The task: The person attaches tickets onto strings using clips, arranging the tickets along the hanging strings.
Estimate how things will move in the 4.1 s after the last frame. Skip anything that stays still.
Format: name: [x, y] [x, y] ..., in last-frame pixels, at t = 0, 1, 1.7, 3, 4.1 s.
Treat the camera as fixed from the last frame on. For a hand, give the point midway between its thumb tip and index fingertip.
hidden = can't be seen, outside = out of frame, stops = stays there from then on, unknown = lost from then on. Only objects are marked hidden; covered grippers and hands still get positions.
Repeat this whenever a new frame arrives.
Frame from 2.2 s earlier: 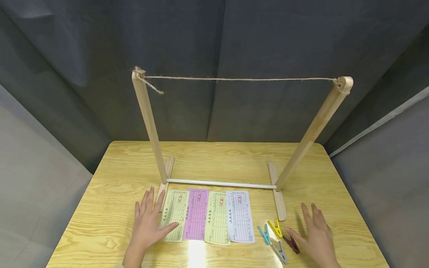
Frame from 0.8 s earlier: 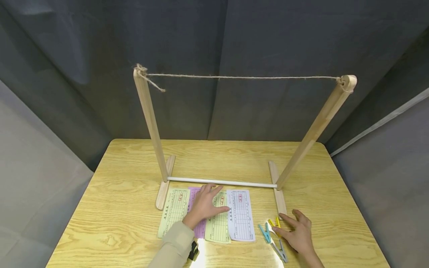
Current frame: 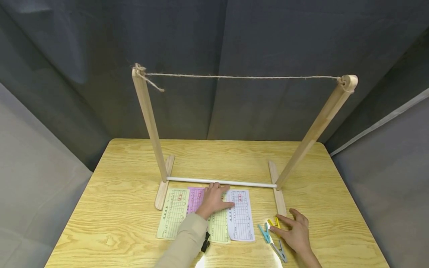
white paper ticket: [240, 215] [239, 214] [236, 213] [237, 199] [227, 185]
yellow clip: [276, 225] [276, 224] [278, 217] [280, 203] [279, 187]
left hand: [238, 193] [237, 196] [236, 189] [237, 190] [225, 174]
right hand: [279, 220] [277, 219] [282, 211] [285, 195] [285, 180]

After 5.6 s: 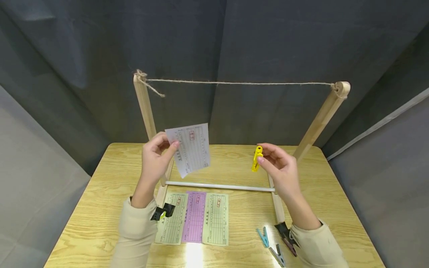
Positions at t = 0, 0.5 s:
white paper ticket: [191, 149] [178, 133]
yellow clip: [257, 159] [254, 144]
left hand: [185, 142] [172, 120]
right hand: [263, 152] [259, 137]

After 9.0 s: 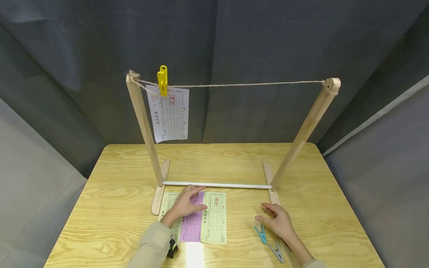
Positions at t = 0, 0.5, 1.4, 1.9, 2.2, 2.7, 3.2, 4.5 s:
pale green paper ticket: [214, 217] [214, 217] [214, 217] [214, 217] [214, 217] [215, 217] [217, 213] [218, 197]
light blue clip: [261, 234] [261, 234] [261, 232] [261, 229] [260, 225] [260, 225] [260, 221] [261, 201]
left hand: [213, 195] [213, 194] [214, 194] [214, 195] [213, 196] [213, 196] [214, 195] [216, 180]
right hand: [264, 208] [264, 219] [263, 228] [264, 225] [262, 222] [262, 219] [263, 215] [264, 195]

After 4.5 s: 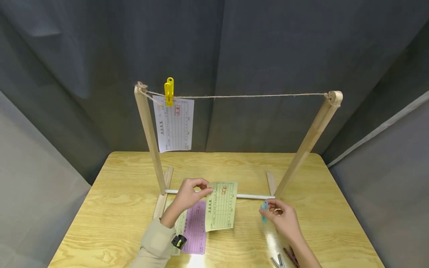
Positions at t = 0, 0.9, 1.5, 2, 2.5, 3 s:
pale green paper ticket: [221, 206] [219, 188] [221, 172] [216, 164] [216, 146] [214, 141]
light blue clip: [264, 211] [269, 188] [269, 174] [269, 165] [270, 157] [265, 138]
left hand: [219, 188] [216, 172] [212, 156] [208, 143] [206, 125] [203, 118]
right hand: [267, 205] [272, 183] [272, 170] [272, 161] [274, 153] [270, 135]

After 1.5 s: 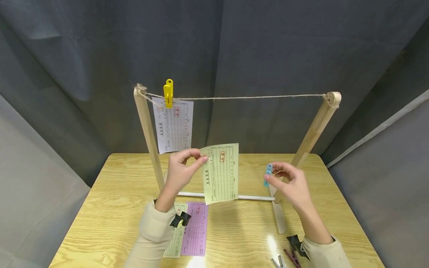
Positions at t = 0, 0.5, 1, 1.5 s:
pale green paper ticket: [221, 173] [215, 165] [215, 147] [213, 142]
light blue clip: [268, 175] [268, 166] [270, 158] [264, 139]
left hand: [212, 158] [207, 144] [205, 126] [202, 119]
right hand: [271, 170] [272, 162] [274, 153] [269, 136]

